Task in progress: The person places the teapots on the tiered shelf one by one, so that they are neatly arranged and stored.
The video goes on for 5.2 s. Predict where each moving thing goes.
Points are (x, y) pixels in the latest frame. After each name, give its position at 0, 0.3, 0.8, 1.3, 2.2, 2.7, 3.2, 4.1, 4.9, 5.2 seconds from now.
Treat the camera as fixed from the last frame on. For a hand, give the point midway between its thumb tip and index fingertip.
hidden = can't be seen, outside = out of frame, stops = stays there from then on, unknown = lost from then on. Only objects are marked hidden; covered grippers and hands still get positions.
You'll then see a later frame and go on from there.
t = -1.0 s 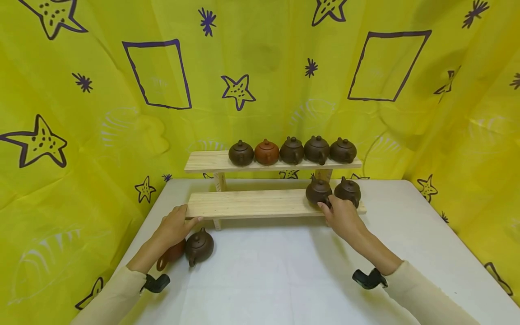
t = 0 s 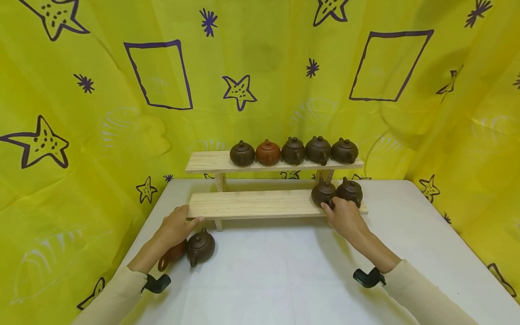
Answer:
dark brown clay teapot: (201, 246) (201, 246) (201, 246) (201, 246) (203, 250) (210, 246) (242, 221) (295, 195) stops
right hand: (332, 210) (329, 225) (271, 254) (204, 273) (220, 261) (228, 257) (257, 235) (302, 211) stops

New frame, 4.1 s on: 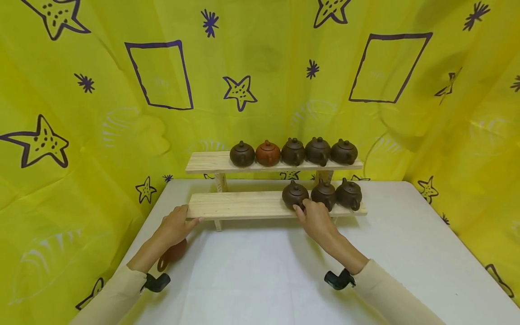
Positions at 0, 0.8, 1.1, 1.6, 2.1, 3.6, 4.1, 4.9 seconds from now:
red clay teapot: (174, 250) (174, 250) (174, 250) (174, 250) (174, 250) (183, 252) (235, 232) (268, 198)
right hand: (302, 212) (304, 210) (305, 212) (280, 245) (188, 280) (199, 264) (251, 246) (276, 214)

